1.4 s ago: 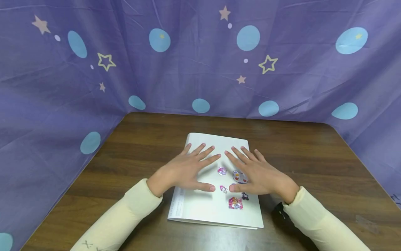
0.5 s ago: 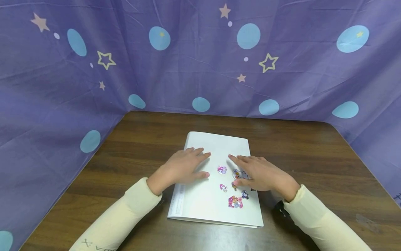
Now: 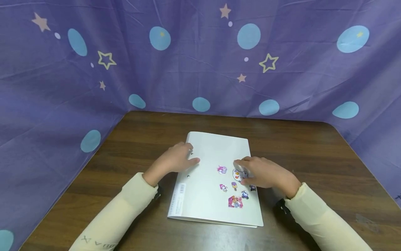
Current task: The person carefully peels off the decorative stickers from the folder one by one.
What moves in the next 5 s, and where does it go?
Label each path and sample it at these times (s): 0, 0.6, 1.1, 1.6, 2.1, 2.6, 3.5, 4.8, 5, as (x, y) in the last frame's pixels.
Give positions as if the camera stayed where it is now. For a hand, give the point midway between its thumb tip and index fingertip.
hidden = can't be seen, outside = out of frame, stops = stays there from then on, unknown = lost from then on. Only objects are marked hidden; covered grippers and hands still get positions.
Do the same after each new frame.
white folder: (216, 177) (217, 178) (217, 177) (217, 175) (218, 171) (218, 168) (217, 166) stops
left hand: (190, 154) (185, 154) (185, 153) (184, 147) (186, 143) (186, 142) (186, 140) stops
right hand: (234, 173) (234, 175) (235, 176) (235, 174) (236, 172) (236, 171) (236, 167) (224, 179) (224, 177)

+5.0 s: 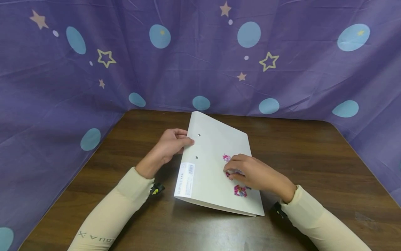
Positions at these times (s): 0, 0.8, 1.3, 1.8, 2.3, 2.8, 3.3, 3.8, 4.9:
small pink and white character sticker: (228, 174) (228, 173) (229, 174) (231, 174) (233, 173) (233, 170) (234, 168) hidden (265, 172)
right hand: (223, 176) (223, 178) (223, 177) (229, 173) (231, 173) (227, 173) (227, 177) (232, 174) (261, 173)

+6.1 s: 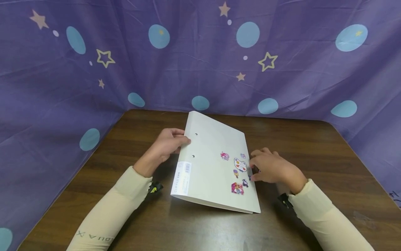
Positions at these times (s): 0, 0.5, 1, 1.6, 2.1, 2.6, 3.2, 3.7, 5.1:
dark purple character sticker: (251, 178) (250, 176) hidden hidden hidden (250, 176) (250, 178) (252, 176) (266, 167)
right hand: (247, 175) (244, 177) (241, 176) (241, 177) (242, 176) (245, 178) (246, 175) (247, 175) (265, 167)

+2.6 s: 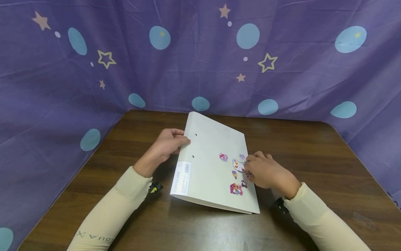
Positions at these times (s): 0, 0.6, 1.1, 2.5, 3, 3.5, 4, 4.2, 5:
dark purple character sticker: (249, 177) (250, 178) (252, 176) (266, 168) (265, 168) (265, 169) hidden hidden hidden
right hand: (244, 178) (246, 176) (247, 176) (265, 168) (264, 169) (262, 166) (251, 166) (247, 170) (242, 185)

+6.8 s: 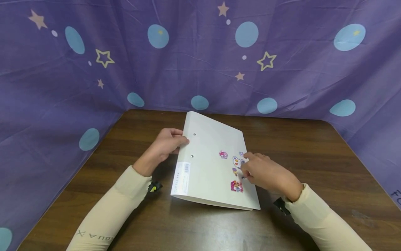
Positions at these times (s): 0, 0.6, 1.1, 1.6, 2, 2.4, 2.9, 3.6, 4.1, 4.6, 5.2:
dark purple character sticker: (245, 176) (252, 165) (257, 161) (256, 162) (256, 164) (255, 164) (255, 164) hidden hidden hidden hidden
right hand: (244, 178) (252, 167) (256, 163) (254, 164) (253, 166) (252, 169) (248, 165) (238, 168) (232, 172) stops

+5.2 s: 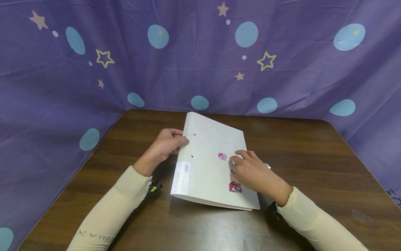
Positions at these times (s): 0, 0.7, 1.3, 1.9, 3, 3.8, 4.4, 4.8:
ice cream cone sticker: (233, 173) (232, 174) (231, 173) (232, 171) hidden (251, 158) (260, 155) (259, 158)
right hand: (229, 173) (228, 173) (227, 173) (228, 171) (232, 168) (249, 158) (260, 157) (259, 160)

